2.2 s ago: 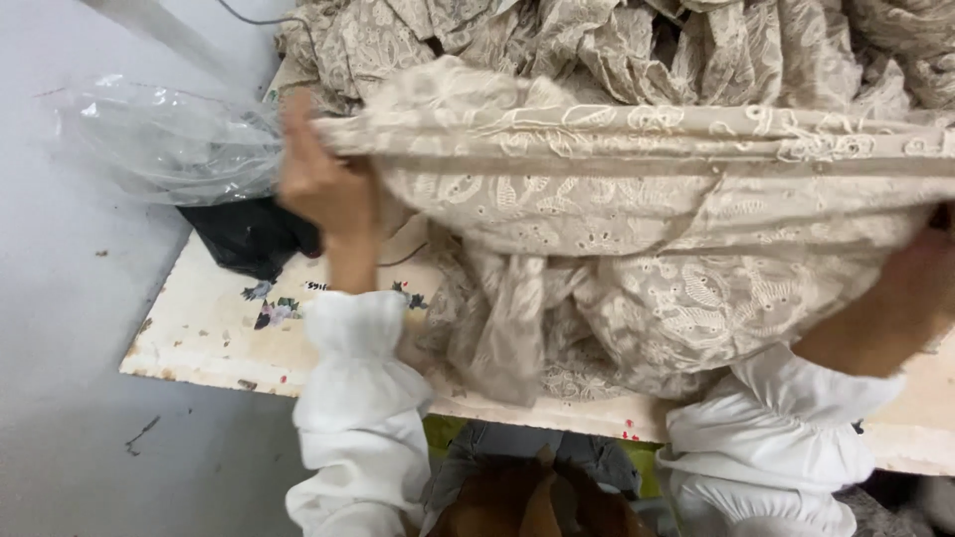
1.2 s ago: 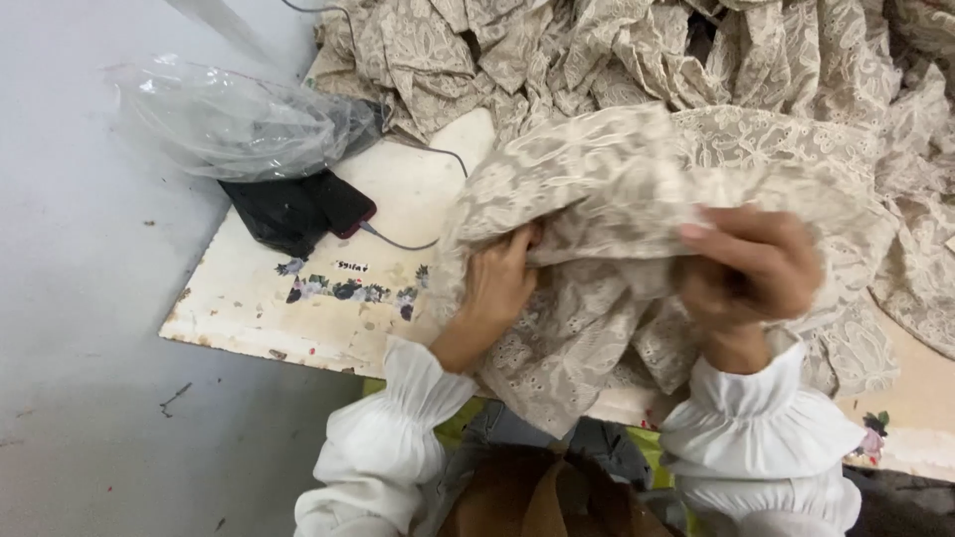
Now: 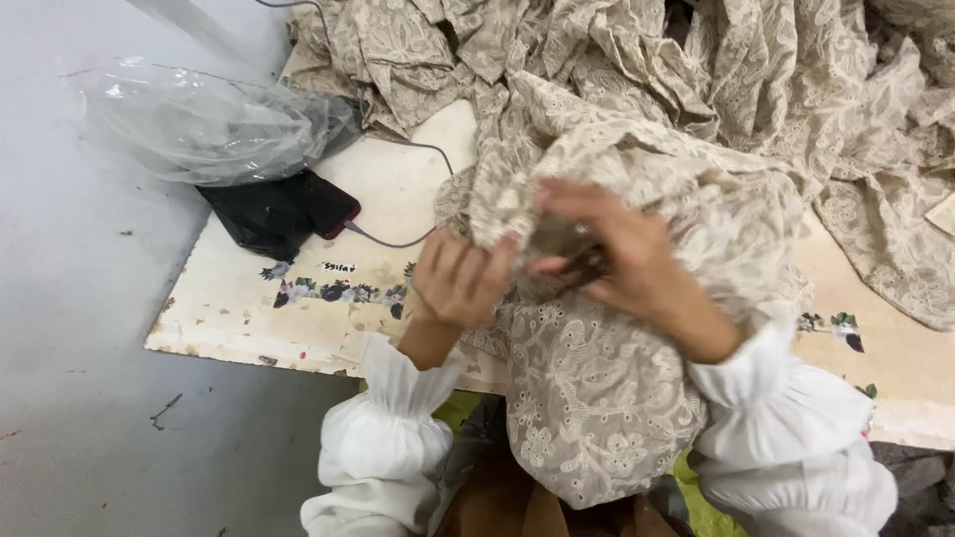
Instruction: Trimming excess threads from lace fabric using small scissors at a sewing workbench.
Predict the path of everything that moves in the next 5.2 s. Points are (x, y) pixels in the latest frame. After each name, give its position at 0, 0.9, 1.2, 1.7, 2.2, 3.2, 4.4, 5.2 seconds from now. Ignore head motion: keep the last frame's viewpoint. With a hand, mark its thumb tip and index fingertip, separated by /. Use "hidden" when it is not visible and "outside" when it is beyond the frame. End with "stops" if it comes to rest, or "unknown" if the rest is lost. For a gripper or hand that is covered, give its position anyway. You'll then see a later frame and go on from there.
beige lace garment: (627, 298) (640, 282) (633, 292) (641, 280) (672, 268) (732, 148) (608, 156) (593, 167)
dark thread snips: (579, 265) (795, 145) (708, 199) (806, 164) (898, 131) hidden (724, 331) (740, 332)
left hand: (492, 234)/(502, 233) (532, 247)/(541, 246) (543, 244)/(552, 242) (537, 253)/(556, 218) (510, 251)/(521, 254) (516, 95)/(494, 46) (664, 290)/(673, 294) (656, 293)/(668, 301)
right hand: (545, 261)/(548, 219) (738, 97)/(747, 84) (639, 213)/(637, 204) (767, 200)/(765, 212) (855, 130)/(859, 98) outside (701, 330)/(728, 304) (711, 331)/(735, 296)

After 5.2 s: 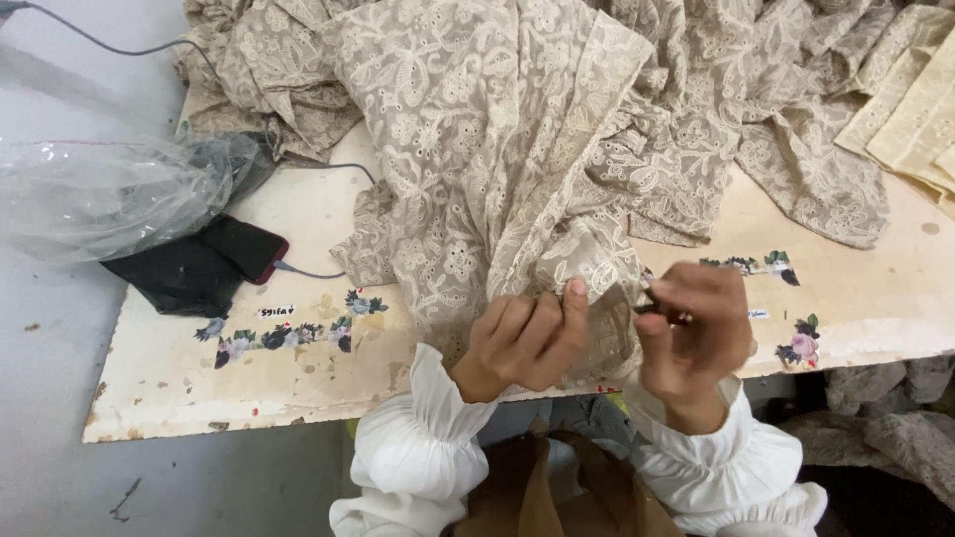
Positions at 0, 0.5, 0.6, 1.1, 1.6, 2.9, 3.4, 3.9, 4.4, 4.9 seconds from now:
beige lace garment: (485, 172) (567, 219) (564, 226) (493, 148) (493, 224) (510, 220) (516, 212) (513, 231) (510, 251) (610, 300)
dark thread snips: (660, 306) hidden hidden hidden hidden hidden hidden hidden hidden (687, 293)
left hand: (572, 285)/(586, 290) (551, 253)/(520, 256) (539, 259)/(516, 255) (106, 113)/outside (369, 286)/(382, 284) (294, 312)/(312, 321) (364, 347)/(377, 351) (368, 336)/(385, 353) (392, 403)/(350, 331) (618, 498)/(651, 463)

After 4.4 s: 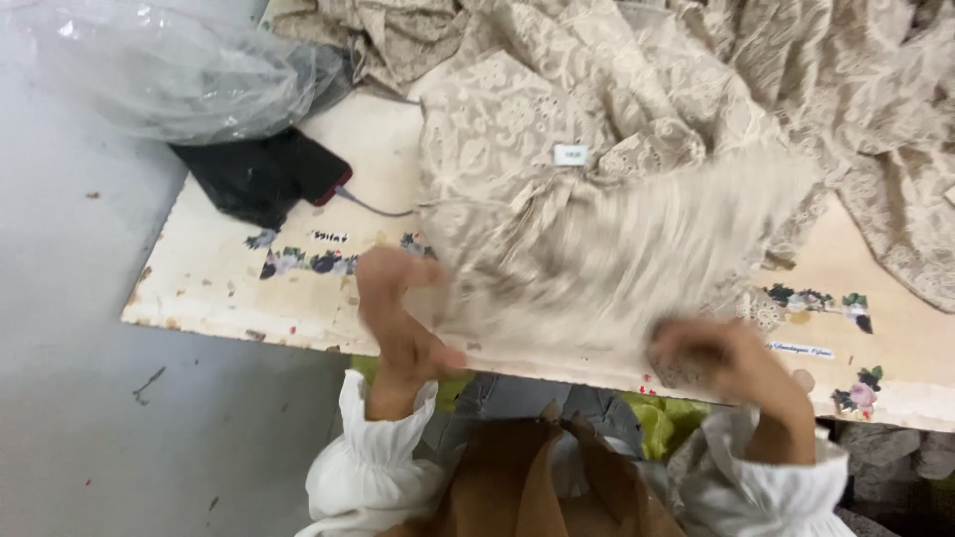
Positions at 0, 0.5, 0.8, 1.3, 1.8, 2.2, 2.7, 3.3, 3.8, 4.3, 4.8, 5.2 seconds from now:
beige lace garment: (612, 224) (677, 301) (723, 370) (797, 462) hidden hidden hidden hidden hidden hidden hidden hidden
beige lace garment: hidden hidden (515, 128) (515, 128) (558, 208) (559, 249) (564, 208) (530, 210) (584, 189) (546, 204) (446, 276) (475, 259)
dark thread snips: hidden (803, 308) (848, 343) (909, 390) (741, 243) (662, 173) (925, 92) hidden hidden (639, 412) (618, 134) (630, 114)
beige lace garment: hidden hidden hidden hidden (661, 41) (661, 41) (768, 58) (928, 92) stops
left hand: (480, 347)/(438, 266) (642, 496)/(681, 471) (711, 517)/(741, 496) outside (578, 197)/(524, 152) (564, 200)/(539, 142) (614, 243)/(608, 190) (552, 116)/(518, 56) (658, 459)/(656, 422) (530, 243)/(524, 224) (430, 295)/(450, 242) (404, 145)/(408, 97)
right hand: (698, 357)/(660, 360) (752, 294)/(757, 247) (692, 343)/(695, 337) (869, 380)/(846, 353) (599, 339)/(593, 335) (625, 196)/(632, 148) (847, 83)/(860, 74) outside (637, 125)/(657, 94) (646, 432)/(558, 411) (578, 144)/(577, 114) (608, 127)/(598, 102)

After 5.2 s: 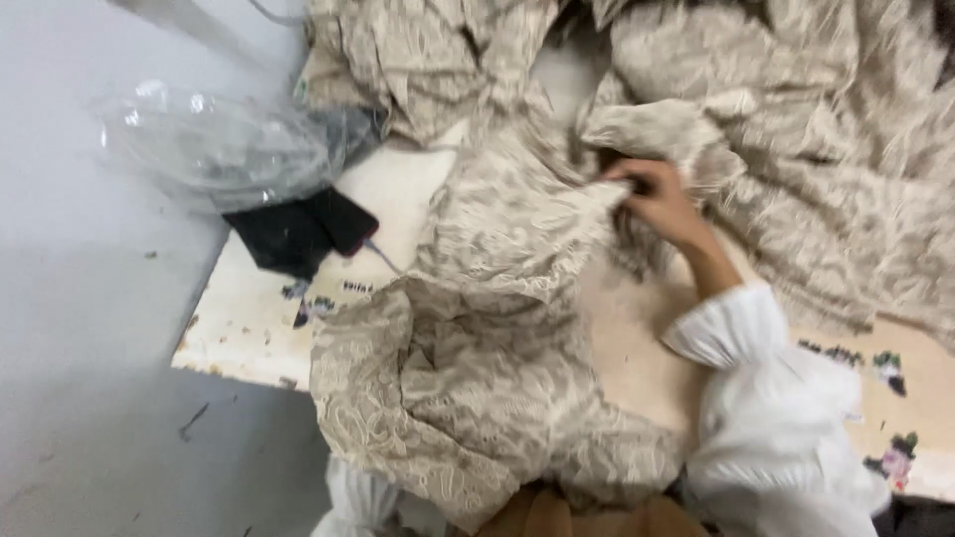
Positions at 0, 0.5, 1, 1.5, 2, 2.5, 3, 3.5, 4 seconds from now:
beige lace garment: (485, 321) (653, 137) (624, 209) (553, 177) (538, 214) (530, 225) (527, 228) (526, 216) (533, 222)
dark thread snips: (634, 183) (908, 74) (845, 253) (781, 286) (663, 308) (655, 288) (642, 346) (686, 294) (714, 317)
left hand: (412, 234)/(417, 185) (437, 86)/(436, 11) (392, 439)/(482, 413) (606, 265)/(609, 215) (530, 261)/(528, 250) (601, 303)/(596, 295) (504, 231)/(498, 229) (609, 342)/(600, 293) (591, 313)/(598, 311)
right hand: (613, 195)/(603, 173) (857, 86)/(872, 40) (807, 263)/(815, 225) (733, 298)/(712, 262) (654, 316)/(647, 297) (602, 297)/(592, 261) (594, 317)/(591, 299) (640, 272)/(641, 259) (655, 311)/(659, 295)

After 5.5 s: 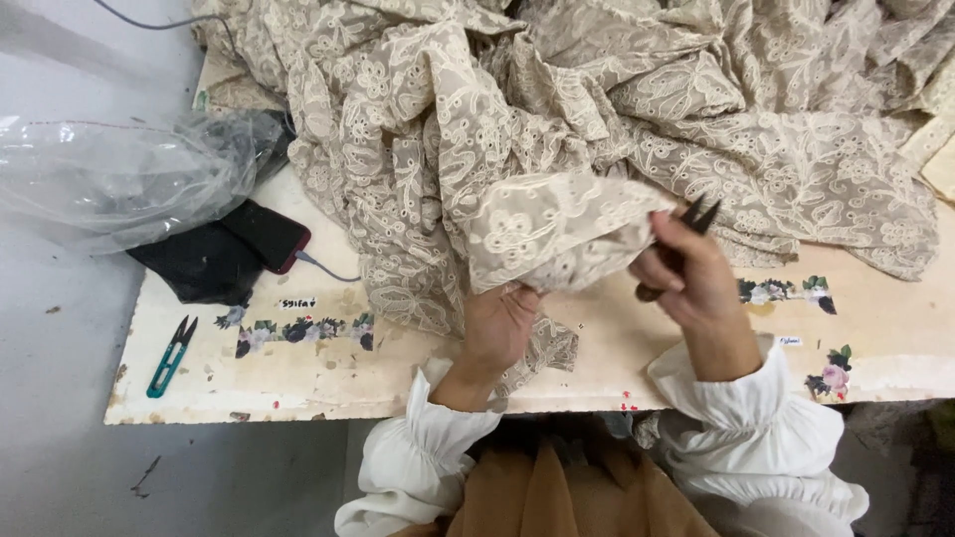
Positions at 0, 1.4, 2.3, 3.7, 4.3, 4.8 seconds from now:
beige lace garment: (470, 194) (463, 183) (466, 191) (470, 188) (462, 185) (450, 188)
dark thread snips: (679, 243) (618, 277) (665, 345) (630, 312) (643, 306) (673, 332)
left hand: (524, 288)/(511, 262) (540, 297)/(521, 259) (550, 299)/(535, 266) (545, 306)/(522, 265) (558, 330)/(531, 316) (559, 295)/(557, 292)
right hand: (665, 209)/(651, 225) (599, 282)/(598, 267) (622, 313)/(607, 324) (592, 288)/(595, 276) (593, 273)/(595, 277) (617, 309)/(618, 323)

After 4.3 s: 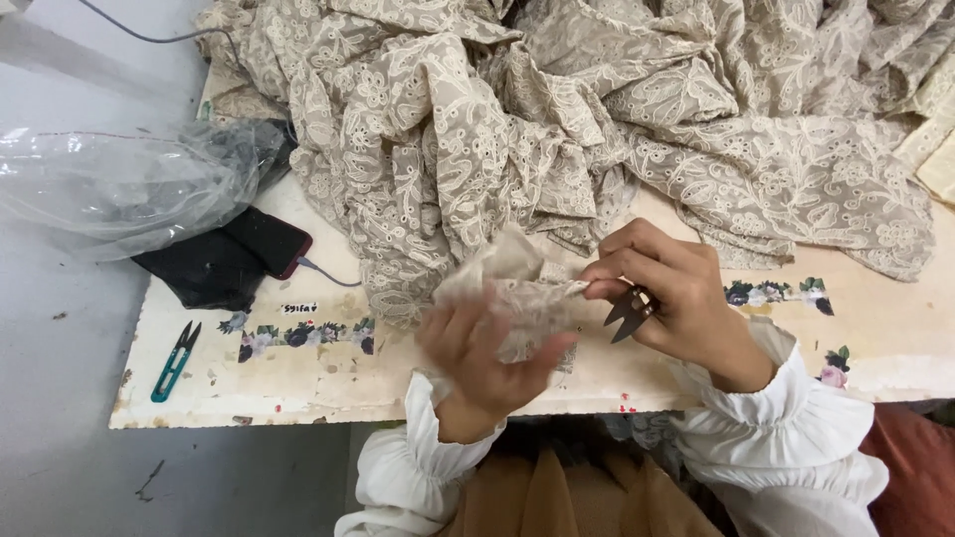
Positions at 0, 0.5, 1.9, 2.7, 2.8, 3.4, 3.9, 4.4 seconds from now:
beige lace garment: (455, 194) (444, 197) (454, 207) (455, 202) (455, 204) (446, 213) stops
dark thread snips: (631, 310) (663, 335) (634, 335) (630, 320) (627, 316) (608, 328) (605, 327) (650, 333)
left hand: (551, 334)/(524, 320) (550, 300)/(549, 297) (559, 324)/(563, 326) (565, 327)/(573, 323) (564, 328)/(572, 323) (565, 334)/(574, 325) stops
right hand: (583, 278)/(585, 282) (607, 314)/(609, 327) (581, 328)/(582, 308) (614, 334)/(623, 304) (614, 330)/(621, 301) (599, 336)/(597, 310) (600, 333)/(603, 320) (631, 347)/(635, 312)

